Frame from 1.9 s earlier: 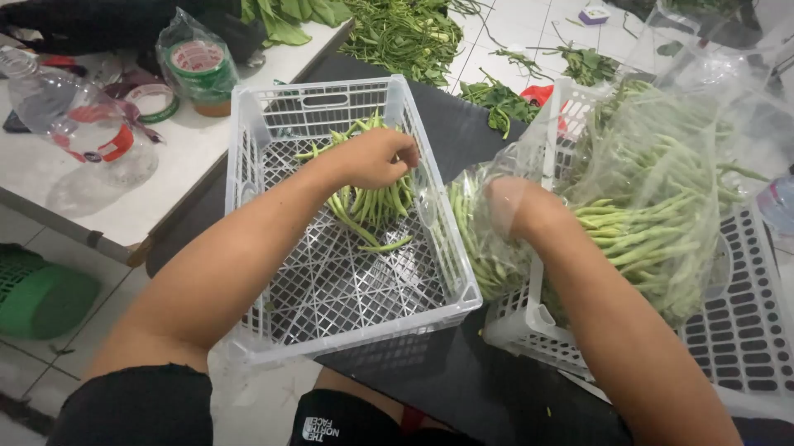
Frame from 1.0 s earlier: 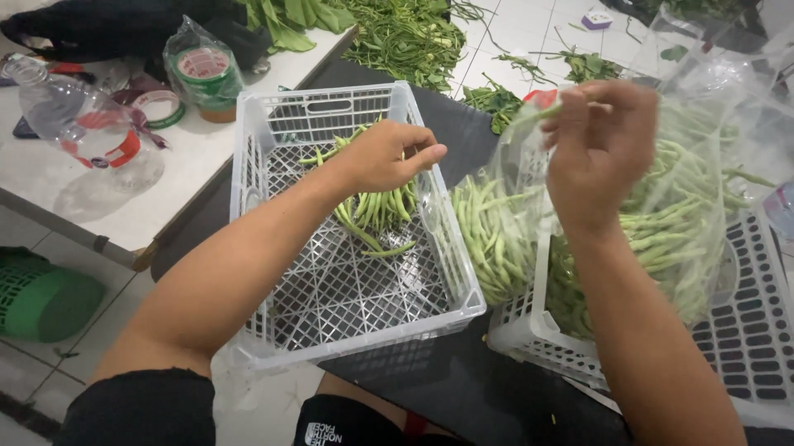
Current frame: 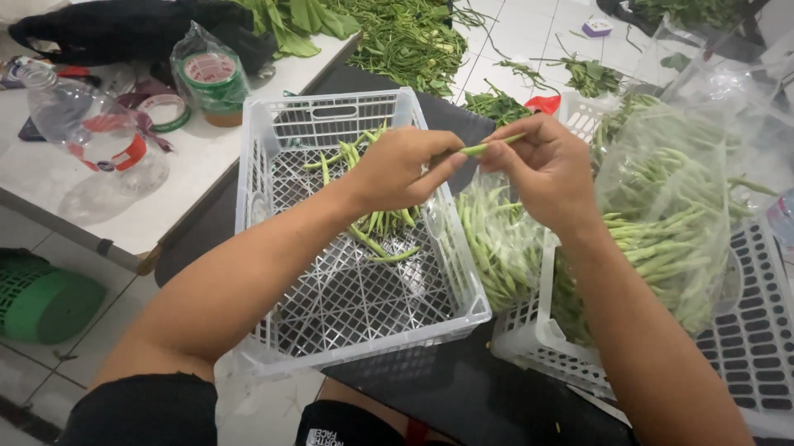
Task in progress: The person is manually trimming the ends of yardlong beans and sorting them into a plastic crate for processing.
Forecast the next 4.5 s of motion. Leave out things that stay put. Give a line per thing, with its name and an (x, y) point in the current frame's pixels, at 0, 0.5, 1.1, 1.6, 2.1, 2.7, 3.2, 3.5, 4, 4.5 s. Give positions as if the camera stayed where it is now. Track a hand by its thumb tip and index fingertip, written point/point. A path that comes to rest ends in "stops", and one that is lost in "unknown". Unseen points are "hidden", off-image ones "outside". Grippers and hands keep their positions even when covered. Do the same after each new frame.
green bean pod: (479, 149) (468, 169) (468, 179) (466, 181) (466, 181) (466, 188) (465, 186) (464, 183) (462, 173) (461, 167)
left hand: (467, 162)/(465, 163) (453, 168)/(450, 188) (462, 181)/(465, 189) (460, 175)/(463, 179) (456, 185)/(456, 190) (461, 191)/(460, 196) (461, 189)/(466, 193) (462, 186)/(466, 185) (451, 180)/(455, 175) (450, 174)/(453, 164)
right hand: (489, 145)/(498, 133) (487, 171)/(478, 177) (475, 179)/(470, 187) (472, 181)/(472, 191) (476, 178)/(474, 189) (466, 199)/(462, 201) (470, 193)/(468, 191) (473, 193)/(469, 189) (476, 184)/(474, 177) (473, 180)/(473, 173)

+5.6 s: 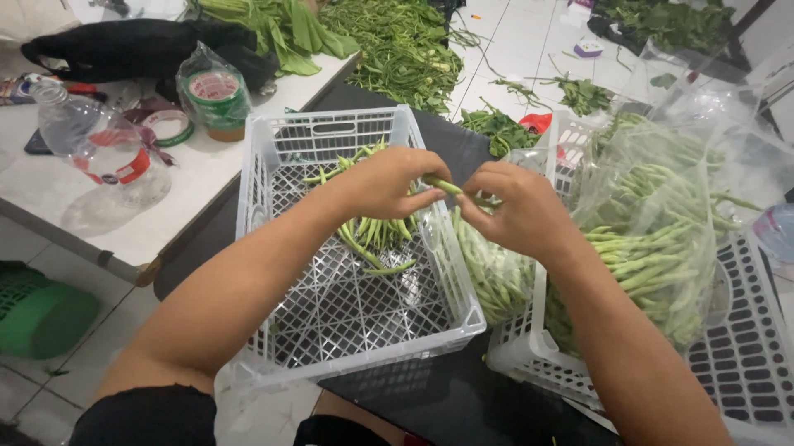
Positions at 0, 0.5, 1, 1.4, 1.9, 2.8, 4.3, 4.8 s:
left hand: (443, 195)/(446, 187) (447, 189)/(449, 194) (446, 184)/(448, 192) (449, 195)/(452, 200) (453, 195)/(454, 197) (451, 191)/(451, 195) stops
right hand: (459, 200)/(464, 203) (453, 196)/(451, 206) (455, 196)/(452, 209) (458, 202)/(455, 212) (456, 199)/(453, 209) (462, 195)/(453, 208) (460, 210)/(458, 220) (457, 204)/(450, 214)

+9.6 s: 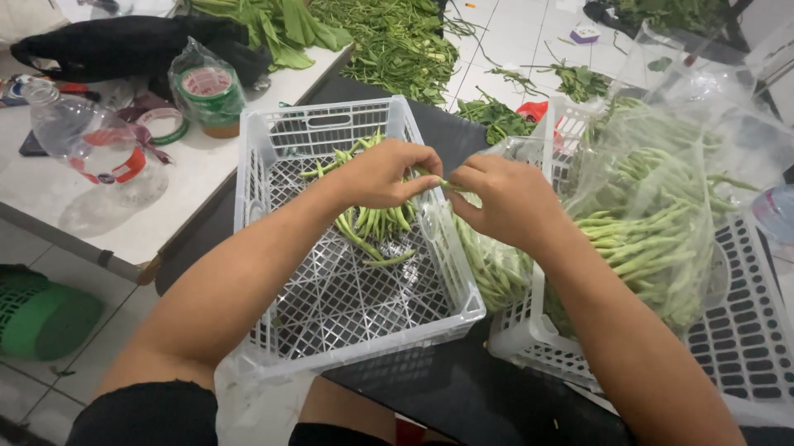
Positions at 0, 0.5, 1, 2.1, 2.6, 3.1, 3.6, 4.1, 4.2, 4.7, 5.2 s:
left hand: (442, 183)/(438, 182) (446, 182)/(449, 179) (451, 183)/(453, 181) (447, 184)/(448, 187) (448, 184)/(451, 183) (442, 183)/(441, 184) (444, 185)/(442, 185) (448, 180)/(447, 182) (446, 180)/(447, 183) (447, 181)/(449, 194) (452, 178)/(452, 191)
right hand: (449, 195)/(456, 189) (461, 189)/(464, 187) (466, 189)/(464, 187) (459, 188)/(455, 187) (456, 188)/(452, 184) (453, 193)/(456, 188) (456, 190)/(457, 191) (461, 183)/(460, 182) (460, 181)/(459, 182) (457, 183)/(451, 185) (461, 177)/(458, 184)

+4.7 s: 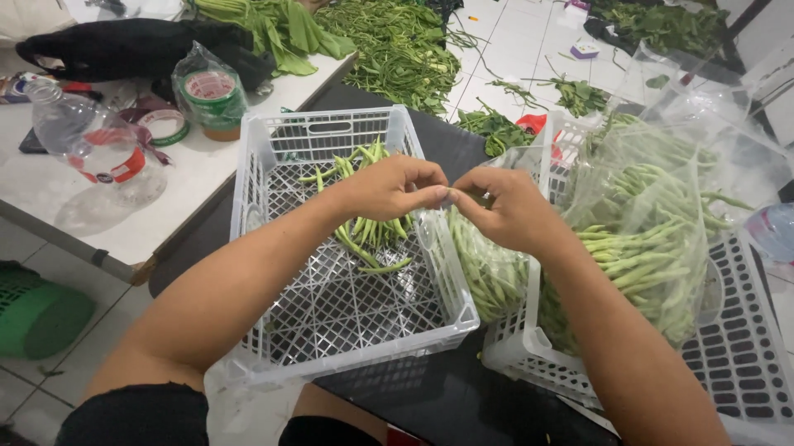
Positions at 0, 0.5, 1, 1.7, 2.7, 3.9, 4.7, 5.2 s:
green bean pod: (450, 191) (453, 188) (451, 189) (451, 197) (451, 196) (450, 175) (449, 172) (443, 180)
left hand: (443, 191)/(445, 204) (448, 189)/(448, 201) (444, 187)/(445, 203) (445, 193)/(446, 209) (442, 195)/(447, 210) (431, 163)/(429, 178) (423, 153)/(432, 143) (423, 145)/(428, 145)

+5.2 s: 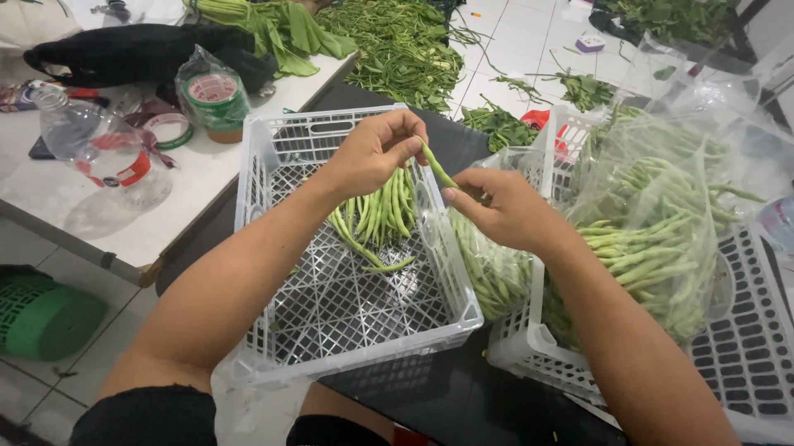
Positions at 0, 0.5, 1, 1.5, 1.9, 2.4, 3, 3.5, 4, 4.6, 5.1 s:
left hand: (424, 141)/(429, 141) (428, 146)/(431, 145) (430, 145)/(427, 150) (423, 171)/(420, 169) (419, 180)/(419, 178) (416, 178)/(413, 177) (419, 186)/(417, 184) (421, 187)/(428, 187) (416, 185)/(416, 181) (426, 173)/(418, 174) (425, 182)/(423, 180)
right hand: (449, 189)/(443, 193) (454, 185)/(449, 192) (455, 183)/(449, 191) (465, 182)/(463, 185) (464, 187)/(464, 189) (459, 190)/(459, 190) (461, 190)/(463, 189) stops

